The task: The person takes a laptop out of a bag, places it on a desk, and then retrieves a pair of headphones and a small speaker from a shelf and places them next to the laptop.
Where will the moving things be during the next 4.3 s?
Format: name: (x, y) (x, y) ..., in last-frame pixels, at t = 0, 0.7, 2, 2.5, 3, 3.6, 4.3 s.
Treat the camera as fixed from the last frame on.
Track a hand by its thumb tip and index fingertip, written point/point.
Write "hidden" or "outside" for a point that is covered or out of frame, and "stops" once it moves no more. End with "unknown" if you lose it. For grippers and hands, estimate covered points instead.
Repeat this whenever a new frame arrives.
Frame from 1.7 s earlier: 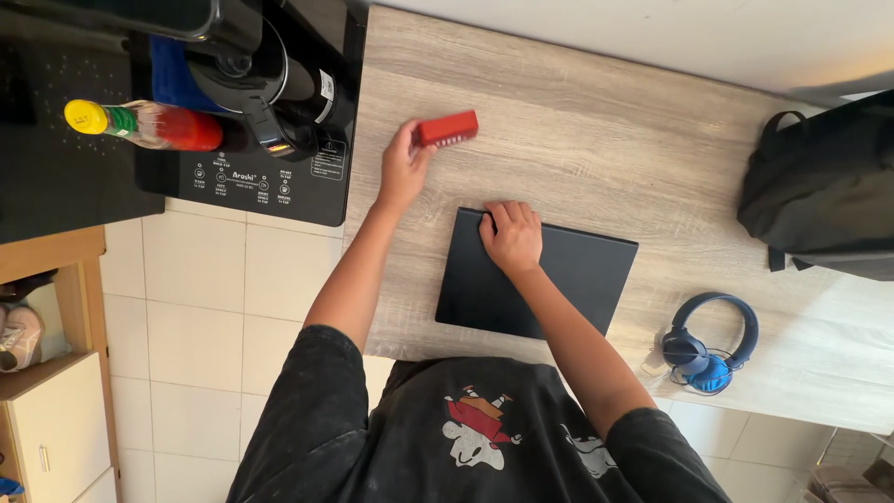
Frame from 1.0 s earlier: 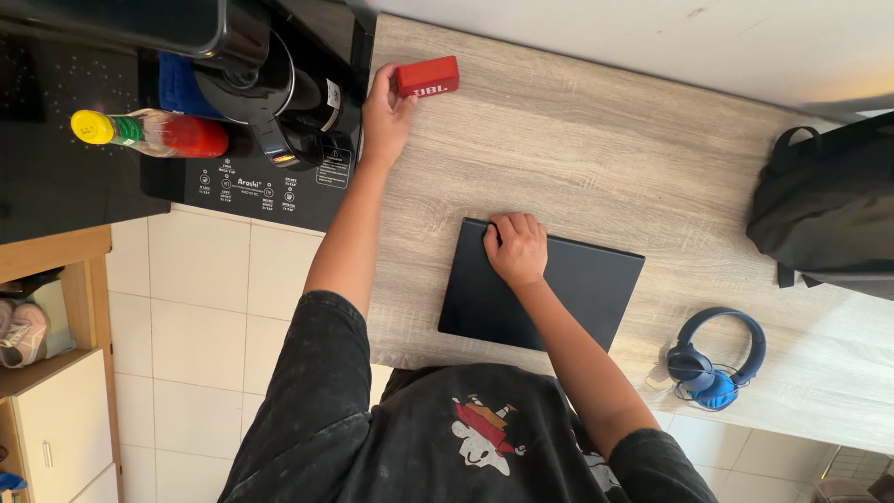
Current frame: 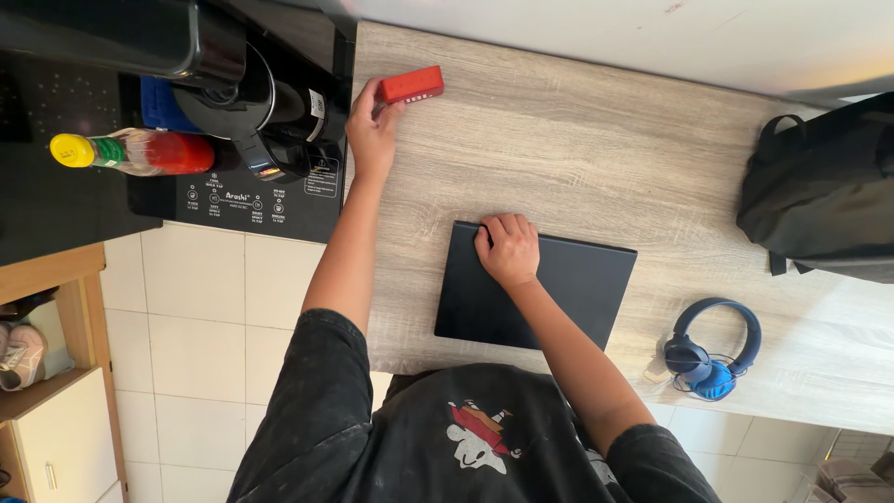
blue wired headphones: (711, 352) (711, 352) (715, 355) (706, 339) (732, 345) (715, 376) (663, 297)
left hand: (404, 104)/(379, 77) (409, 150)/(383, 123) (625, 364)/(628, 340) (676, 323)/(657, 310) (694, 330)/(694, 321) (684, 357)/(675, 347) (613, 285)/(614, 291)
right hand: (483, 228)/(484, 223) (483, 231)/(485, 226) (707, 377)/(741, 372) (720, 378)/(738, 347) (715, 374)/(736, 341) (755, 390)/(765, 353) (651, 418)/(640, 412)

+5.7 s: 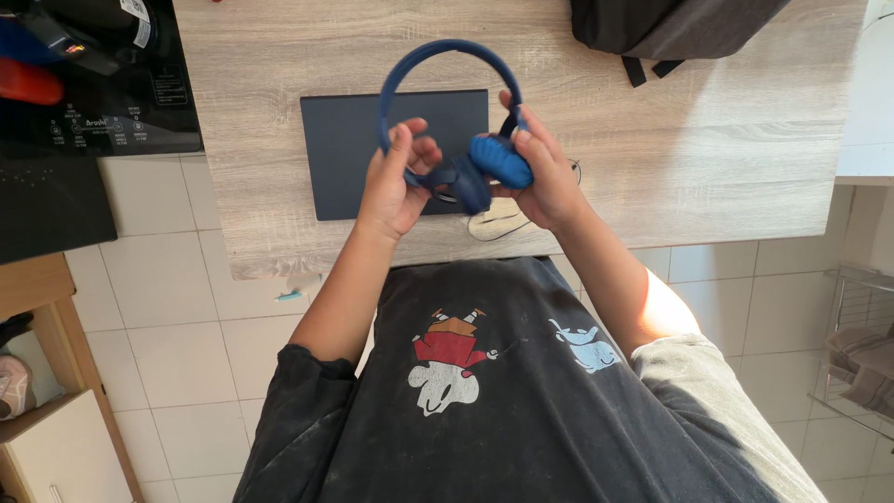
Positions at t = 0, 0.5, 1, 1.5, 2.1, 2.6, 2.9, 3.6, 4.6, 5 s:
blue wired headphones: (461, 140) (454, 151) (458, 161) (431, 182) (428, 190) (432, 199) (433, 213) (390, 202) (384, 169) (399, 186)
left hand: (398, 130)/(421, 123) (374, 151)/(401, 140) (368, 175)/(348, 140) (451, 188)/(452, 150) (446, 205)/(448, 159) (437, 278)/(428, 163) (443, 266)/(430, 177) (339, 209)/(387, 160) (377, 191)/(360, 114) (348, 207)/(393, 159)
right hand: (519, 136)/(505, 98) (485, 192)/(521, 127) (480, 221)/(500, 140) (452, 243)/(464, 155) (449, 246)/(450, 169) (446, 243)/(440, 172) (432, 251)/(416, 167) (489, 168)/(482, 142) (434, 206)/(441, 199) (455, 148)/(463, 133)

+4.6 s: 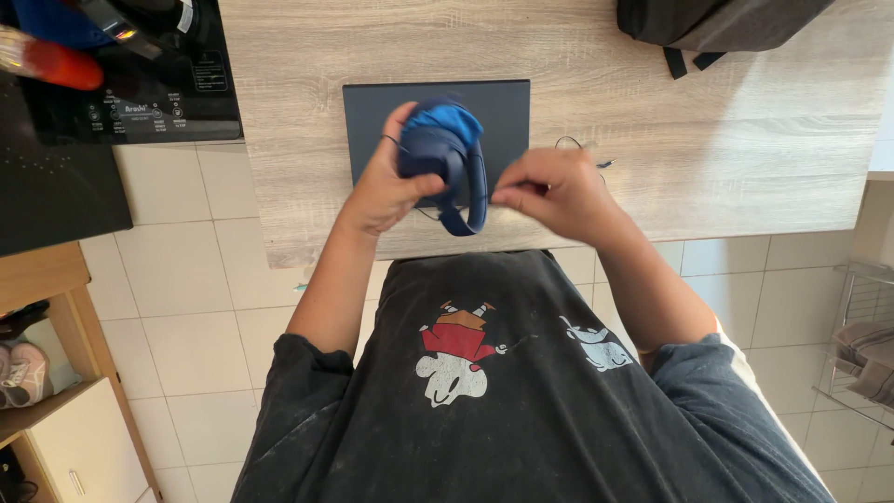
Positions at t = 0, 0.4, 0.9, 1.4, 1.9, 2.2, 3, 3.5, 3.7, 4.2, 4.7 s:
blue wired headphones: (444, 158) (458, 176) (451, 135) (448, 174) (399, 114) (442, 185) (408, 144) (431, 192) (447, 201) (475, 179) (453, 128)
left hand: (437, 180)/(415, 102) (415, 196)/(453, 148) (404, 163)/(440, 125) (421, 209)/(425, 124) (401, 156)/(354, 83) (405, 211)/(422, 132) (410, 188)/(371, 107) (409, 210)/(423, 139) (415, 193)/(448, 166) (446, 143)/(486, 162) (406, 72)/(430, 76)
right hand: (497, 196)/(503, 189) (513, 137)/(519, 123) (475, 171)/(467, 170) (512, 171)/(515, 162) (442, 267)/(431, 254) (486, 149)/(498, 138) (432, 227)/(444, 216) (434, 229)/(419, 120) (445, 224)/(417, 145) (479, 186)/(450, 138) (471, 100)/(470, 69)

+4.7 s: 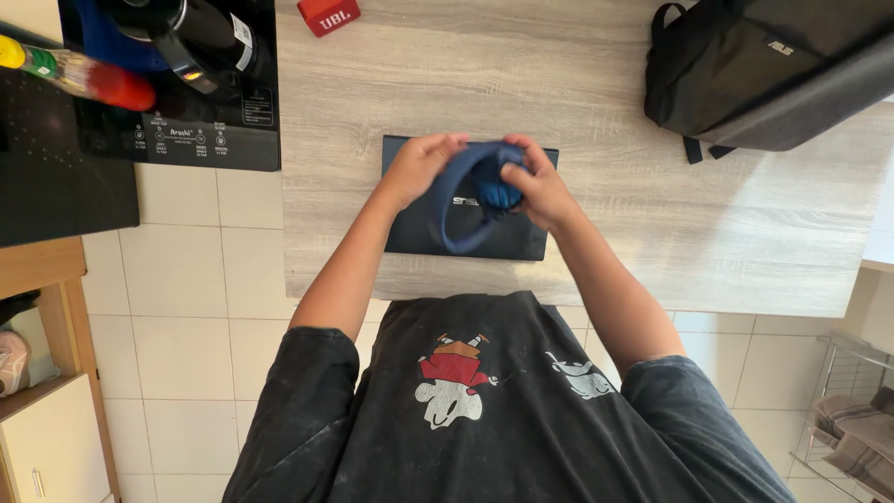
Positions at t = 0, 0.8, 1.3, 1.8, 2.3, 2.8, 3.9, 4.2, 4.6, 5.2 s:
blue wired headphones: (485, 191) (440, 32) (444, 24) (453, 27) (459, 34) (489, 36) (602, 51) (605, 53) (608, 50) (599, 17)
left hand: (450, 138)/(469, 140) (410, 54)/(390, 15) (413, 30)/(396, 23) (437, 40)/(415, 33) (434, 46)/(437, 47) (467, 60)/(453, 50) (578, 62)/(554, 54) (580, 69)/(538, 53) (579, 65)/(567, 65) (555, 53)/(544, 14)
right hand: (506, 169)/(507, 139) (468, 47)/(468, 64) (471, 57)/(502, 51) (491, 30)/(517, 30) (492, 42)/(506, 59) (522, 53)/(527, 52) (623, 66)/(643, 59) (599, 82)/(635, 61) (589, 95)/(624, 63) (577, 68)/(608, 33)

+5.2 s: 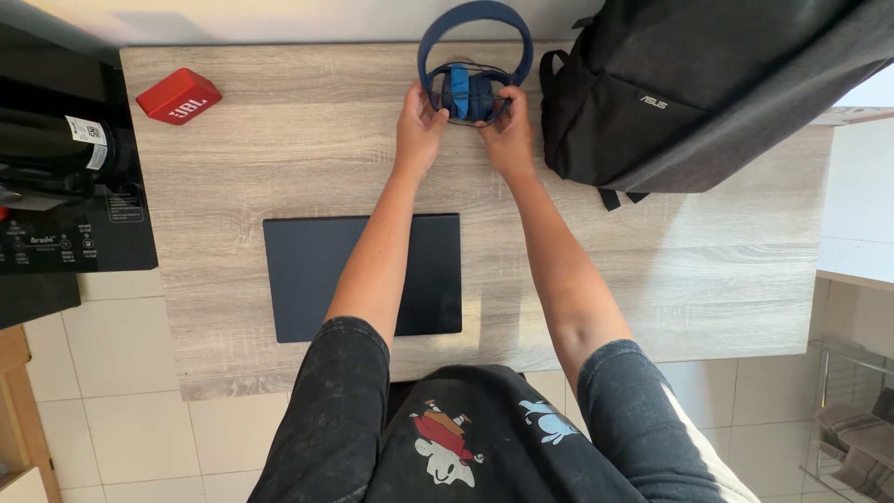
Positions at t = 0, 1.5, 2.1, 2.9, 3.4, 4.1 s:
left hand: (447, 111)/(428, 73) (444, 106)/(422, 84) (452, 330)/(452, 321) (369, 431)/(367, 415) outside outside
right hand: (475, 123)/(498, 86) (487, 113)/(515, 90) (457, 309)/(454, 297) (376, 419)/(370, 413) outside outside

